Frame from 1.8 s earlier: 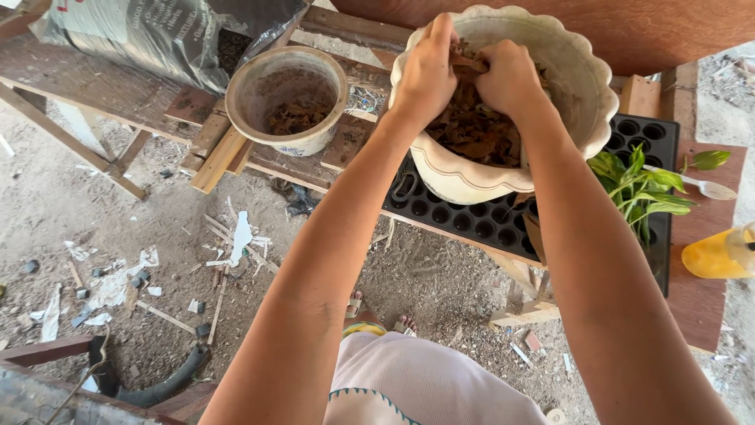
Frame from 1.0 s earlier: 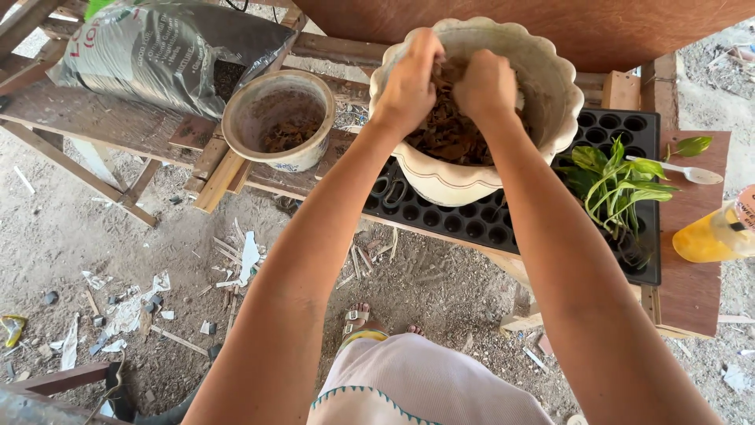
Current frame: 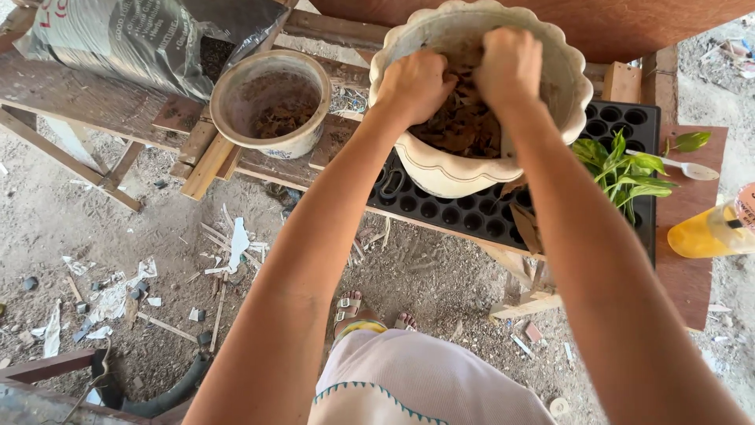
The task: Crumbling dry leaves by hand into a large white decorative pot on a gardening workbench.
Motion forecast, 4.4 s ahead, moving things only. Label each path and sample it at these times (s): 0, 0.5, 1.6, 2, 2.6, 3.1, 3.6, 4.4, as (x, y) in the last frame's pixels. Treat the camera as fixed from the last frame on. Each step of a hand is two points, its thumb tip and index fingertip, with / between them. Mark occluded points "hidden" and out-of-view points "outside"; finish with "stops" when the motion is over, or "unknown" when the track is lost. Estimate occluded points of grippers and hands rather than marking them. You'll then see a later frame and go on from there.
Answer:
handful of dry brown leaves: (465, 68) (488, 38) (282, 73) (295, 79) (281, 76) (283, 79) (298, 69) (278, 75)
left hand: (456, 75)/(438, 83) (416, 31)/(411, 43) (275, 76)/(267, 77) (279, 92)/(274, 88) (277, 88)/(271, 77) (267, 70)/(270, 77) (262, 90)/(259, 74) (284, 88)/(277, 72)
right hand: (500, 60)/(492, 65) (473, 52)/(474, 35) (270, 58)/(299, 60) (296, 80)/(317, 67) (273, 77)/(278, 64) (276, 64)/(292, 67) (290, 84)/(286, 73) (279, 77)/(283, 68)

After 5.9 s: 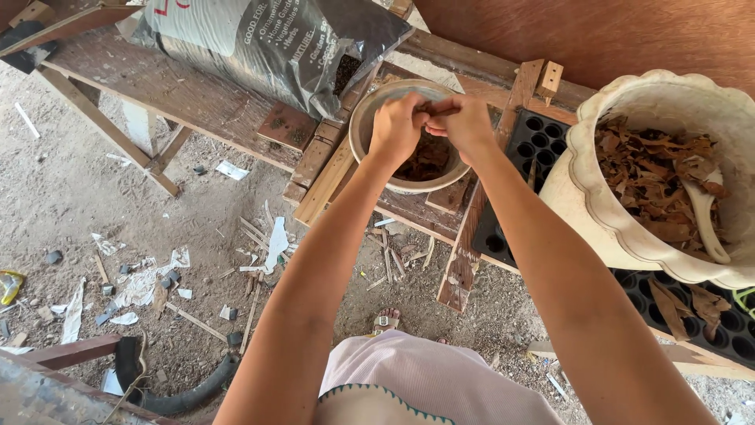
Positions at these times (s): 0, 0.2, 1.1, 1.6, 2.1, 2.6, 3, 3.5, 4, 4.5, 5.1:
handful of dry brown leaves: hidden hidden hidden (668, 154) (679, 133) (684, 146) (677, 131) (674, 127) (673, 147) (676, 132) (684, 134)
left hand: (429, 117)/(424, 104) (421, 104)/(420, 99) (606, 66)/(603, 60) (663, 136)/(665, 122) (644, 136)/(638, 107) (635, 144)/(663, 137) (621, 140)/(660, 134) (636, 138)/(671, 119) (645, 154)/(674, 109) (641, 141)/(663, 116) (654, 136)/(662, 128)
right hand: (427, 118)/(429, 107) (427, 112)/(432, 101) (644, 87)/(642, 82) (665, 162)/(657, 160) (718, 117)/(704, 118) (690, 129)/(698, 139) (676, 115)/(707, 143) (675, 113)/(692, 130) (678, 139)/(680, 135) (686, 150)/(692, 129) (684, 136)/(695, 138)

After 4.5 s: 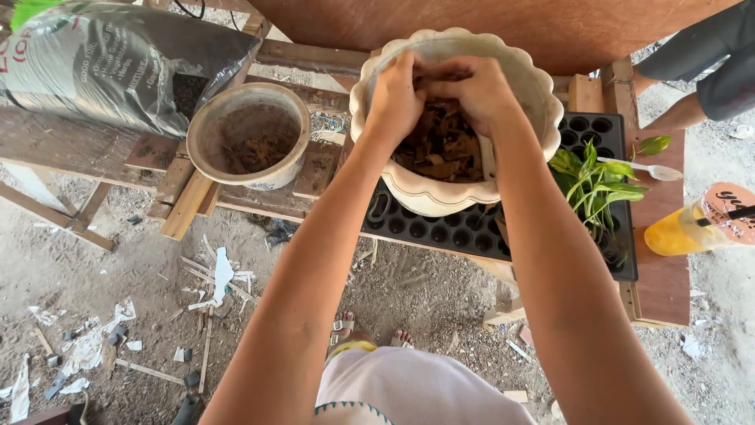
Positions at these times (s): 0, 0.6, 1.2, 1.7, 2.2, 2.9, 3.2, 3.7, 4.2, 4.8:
handful of dry brown leaves: (427, 78) (437, 78) (470, 73) (443, 77) (442, 82) (419, 77) (424, 80) (433, 85) (443, 72) (450, 93)
left hand: (418, 93)/(422, 67) (422, 86)/(422, 78) (392, 58)/(392, 52) (429, 84)/(433, 73) (434, 88)/(429, 88) (410, 58)/(404, 56) (416, 76)/(425, 51) (430, 83)/(428, 82) (443, 77)/(430, 57) (425, 96)/(436, 100)
right hand: (425, 90)/(426, 71) (435, 80)/(439, 79) (478, 54)/(483, 52) (446, 63)/(440, 57) (442, 73)/(441, 79) (422, 70)/(415, 68) (436, 103)/(424, 92) (433, 93)/(438, 87) (450, 76)/(454, 64) (440, 88)/(444, 85)

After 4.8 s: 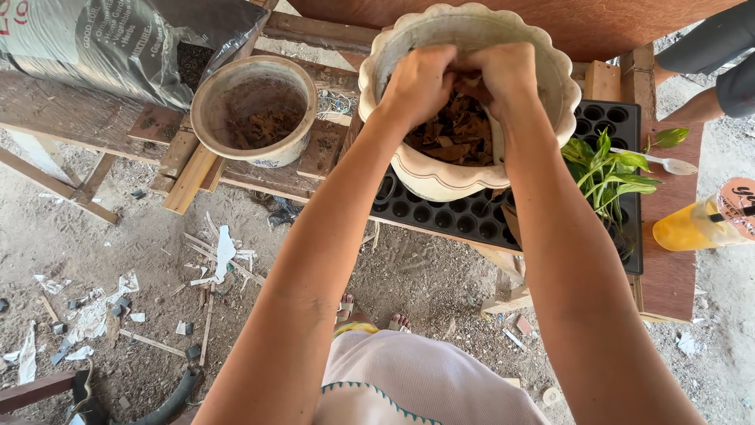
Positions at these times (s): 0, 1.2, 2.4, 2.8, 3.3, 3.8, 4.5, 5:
handful of dry brown leaves: (465, 73) (463, 65) (306, 37) (249, 113) (268, 120) (241, 92) (240, 90) (264, 96)
left hand: (439, 76)/(450, 80) (440, 56)/(443, 77) (233, 71)/(224, 66) (230, 94)/(233, 82) (246, 98)/(240, 102) (254, 119)/(243, 83) (247, 92)/(245, 87) (263, 98)/(267, 97)
right hand: (455, 67)/(459, 64) (465, 72)/(461, 66) (288, 16)/(291, 8) (247, 60)/(237, 58) (292, 132)/(296, 126) (231, 102)/(237, 93) (246, 87)/(245, 78) (274, 84)/(272, 82)

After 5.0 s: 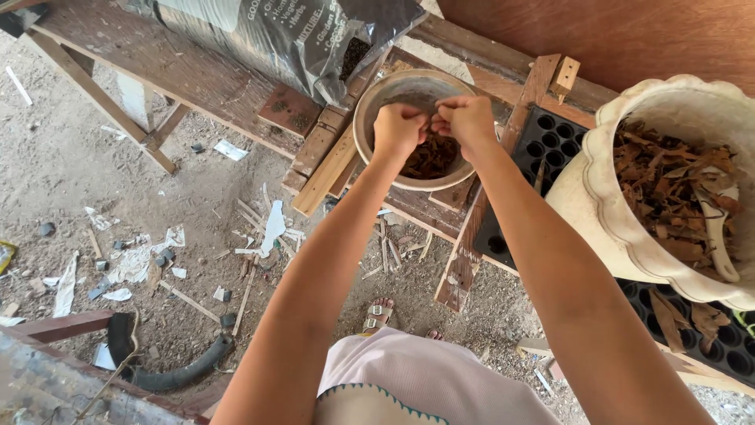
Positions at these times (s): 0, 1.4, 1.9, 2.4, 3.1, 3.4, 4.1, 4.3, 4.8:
handful of dry brown leaves: (432, 119) (433, 102) hidden hidden hidden hidden hidden hidden hidden
handful of dry brown leaves: hidden hidden hidden (632, 172) (721, 153) (713, 153) (709, 159) (708, 162) (722, 153)
left hand: (422, 118)/(425, 117) (419, 86)/(418, 84) (452, 46)/(440, 76) (690, 80)/(652, 110) (697, 150)/(698, 146) (674, 143)/(683, 136) (658, 161)/(688, 174) (660, 161)/(688, 171) (680, 156)/(683, 163)
right hand: (440, 106)/(437, 104) (445, 112)/(444, 111) (509, 93)/(528, 90) (604, 198)/(607, 146) (716, 156)/(716, 142) (723, 156)/(725, 139) (705, 160)/(709, 143) (710, 160)/(712, 144) (724, 162)/(719, 138)

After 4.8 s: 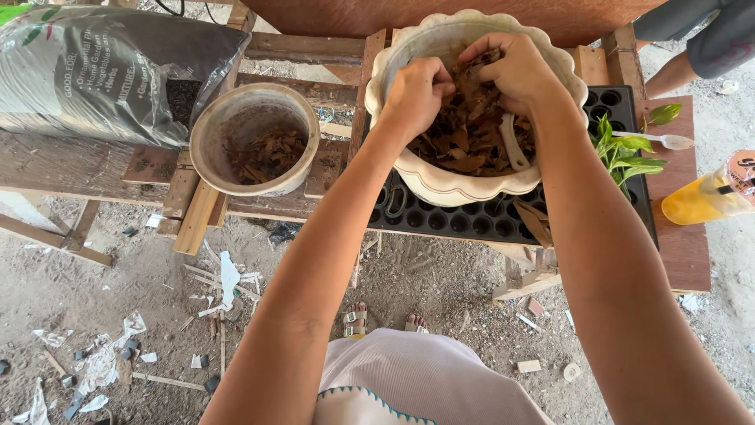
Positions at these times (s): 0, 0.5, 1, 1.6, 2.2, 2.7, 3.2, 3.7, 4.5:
handful of dry brown leaves: (471, 71) (460, 72) (454, 63) (450, 73) (449, 77) (452, 69) (447, 70) (448, 80) (444, 64)
left hand: (446, 85)/(447, 90) (441, 72)/(441, 79) (432, 63)/(430, 71) (437, 60)/(435, 65) (441, 72)/(442, 77) (447, 68)/(446, 65) (443, 77)/(441, 37) (435, 73)/(442, 74) (433, 70)/(426, 54)
right hand: (478, 77)/(462, 60) (446, 86)/(448, 80) (452, 82)/(449, 80) (443, 93)/(440, 81) (440, 83)/(465, 93) (456, 74)/(451, 66) (439, 82)/(448, 71) (444, 83)/(444, 85) (450, 68)/(450, 60)

